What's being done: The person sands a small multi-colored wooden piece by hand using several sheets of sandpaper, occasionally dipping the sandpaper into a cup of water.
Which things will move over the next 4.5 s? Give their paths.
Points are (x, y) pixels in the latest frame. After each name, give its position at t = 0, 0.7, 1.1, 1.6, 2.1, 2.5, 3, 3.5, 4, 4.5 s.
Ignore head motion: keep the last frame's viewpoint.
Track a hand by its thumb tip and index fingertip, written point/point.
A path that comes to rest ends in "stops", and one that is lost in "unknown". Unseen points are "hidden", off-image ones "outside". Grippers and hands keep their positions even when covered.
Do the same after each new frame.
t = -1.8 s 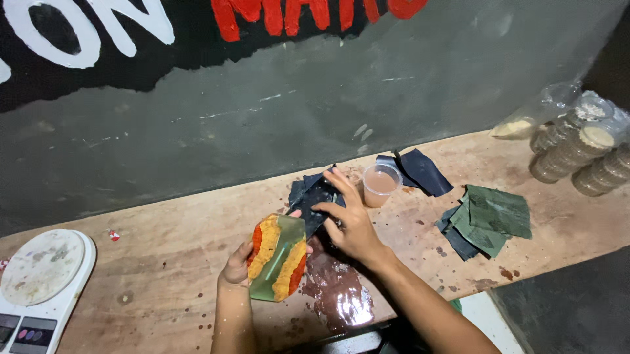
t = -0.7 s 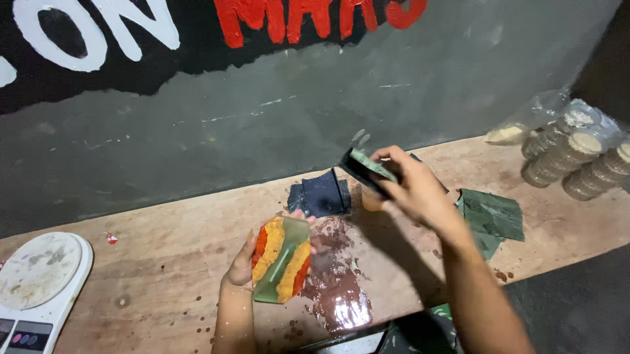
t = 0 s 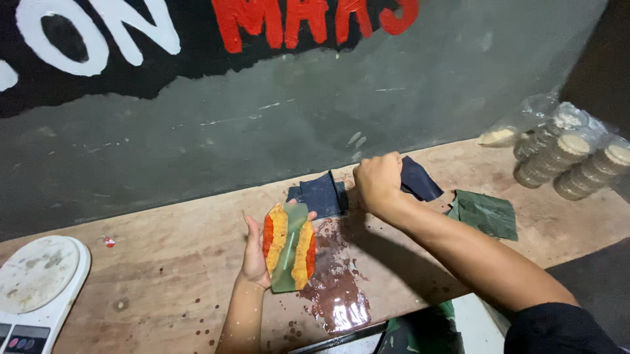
folded green-backed sandpaper sheet: (362, 165) (359, 158) (301, 200) (290, 219) (290, 223) (282, 212) (288, 221) (287, 250) (289, 223) (305, 218)
left hand: (243, 217)/(294, 202) (262, 215)/(303, 207) (270, 214)/(307, 213) (254, 211)/(298, 203) (249, 215)/(262, 213) (252, 216)/(298, 198) (250, 216)/(304, 201) (243, 210)/(295, 201) (255, 216)/(293, 211) (270, 209)/(304, 212)
right hand: (371, 177)/(370, 183) (382, 156)/(380, 157) (317, 203)/(314, 197) (302, 235)/(295, 215) (301, 246)/(276, 226) (301, 229)/(279, 201) (307, 242)/(278, 219) (297, 267)/(280, 245) (296, 245)/(283, 222) (317, 233)/(298, 215)

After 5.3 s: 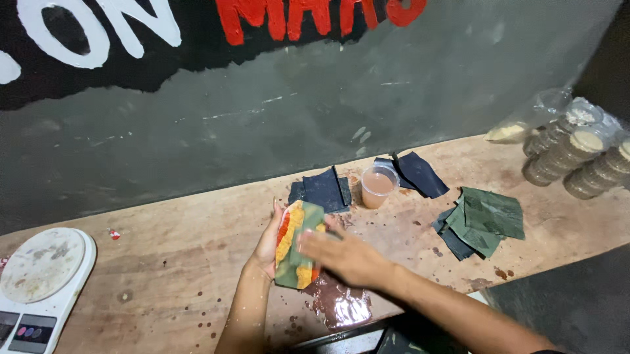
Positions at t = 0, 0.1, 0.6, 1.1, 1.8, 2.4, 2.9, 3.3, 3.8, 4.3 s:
folded green-backed sandpaper sheet: (307, 248) (312, 212) (311, 217) (312, 220) (305, 239) (291, 253) (299, 218) (300, 209) (300, 227) (298, 240)
left hand: (277, 201)/(319, 211) (278, 203)/(295, 203) (270, 200)/(314, 208) (285, 204)/(314, 210) (293, 197)/(310, 206) (279, 201)/(291, 209) (276, 202)/(307, 212) (275, 198)/(314, 209) (277, 204)/(280, 202) (271, 200)/(284, 205)
right hand: (327, 255)/(295, 252) (350, 228)/(307, 208) (336, 229)/(305, 209) (326, 237)/(309, 218) (312, 259)/(297, 246) (318, 265)/(278, 252) (310, 235)/(292, 215) (307, 222)/(295, 199) (328, 241)/(284, 234) (304, 260)/(286, 238)

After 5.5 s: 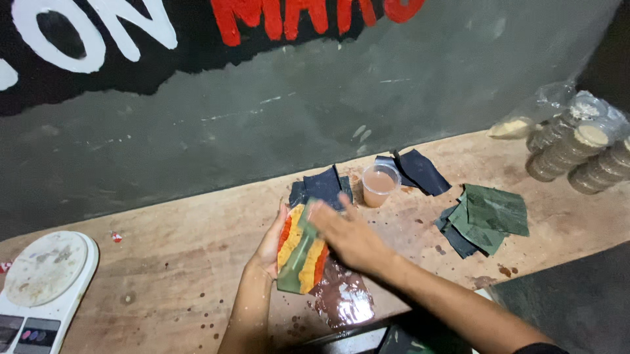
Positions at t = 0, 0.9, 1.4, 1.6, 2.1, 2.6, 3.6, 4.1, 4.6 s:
folded green-backed sandpaper sheet: (314, 217) (301, 236) (316, 234) (313, 266) (307, 272) (317, 269) (297, 226) (292, 216) (297, 226)
left hand: (278, 205)/(309, 215) (272, 202)/(309, 211) (284, 205)/(307, 211) (285, 207)/(322, 218) (285, 205)/(320, 222) (285, 205)/(316, 217) (263, 199)/(305, 211) (262, 202)/(308, 207) (257, 204)/(299, 218)
right hand: (325, 235)/(304, 215) (306, 259)/(289, 239) (324, 256)/(304, 234) (323, 287)/(298, 270) (323, 290)/(294, 278) (322, 292)/(303, 271) (312, 246)/(287, 227) (294, 235)/(285, 212) (313, 237)/(291, 221)

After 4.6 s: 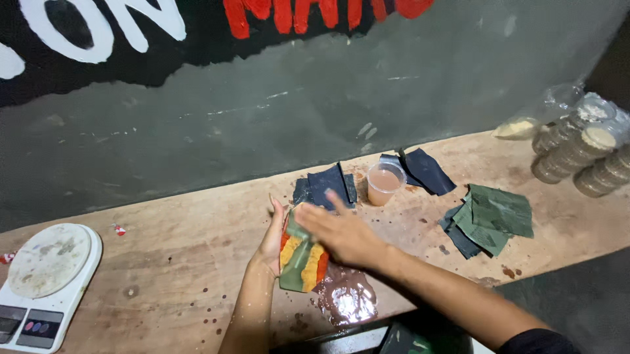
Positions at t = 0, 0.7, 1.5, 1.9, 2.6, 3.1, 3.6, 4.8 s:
folded green-backed sandpaper sheet: (301, 223) (319, 197) (309, 212) (306, 242) (311, 253) (316, 210) (305, 204) (295, 259)
left hand: (262, 200)/(303, 216) (276, 194)/(324, 209) (280, 195)/(323, 208) (278, 196)/(326, 213) (277, 196)/(328, 216) (278, 197)/(314, 206) (268, 203)/(291, 210) (279, 197)/(322, 213)
right hand: (317, 234)/(296, 219) (328, 210)/(320, 185) (314, 232)/(304, 207) (337, 256)/(298, 239) (334, 267)/(308, 250) (354, 231)/(312, 208) (317, 227)/(306, 204) (317, 278)/(288, 262)

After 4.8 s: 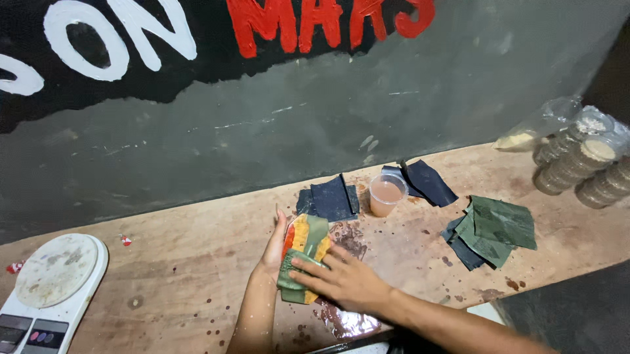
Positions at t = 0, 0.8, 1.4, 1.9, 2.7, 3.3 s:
folded green-backed sandpaper sheet: (298, 270) (302, 217) (308, 230) (313, 251) (311, 266) (314, 268)
left hand: (283, 208)/(325, 224) (272, 212)/(323, 219) (272, 212)/(305, 215) (268, 209)/(313, 218) (269, 210)/(313, 216) (275, 209)/(308, 211)
right hand: (320, 289)/(291, 273) (323, 237)/(297, 216) (337, 252)/(302, 226) (334, 267)/(313, 251) (341, 278)/(304, 266) (346, 274)/(305, 269)

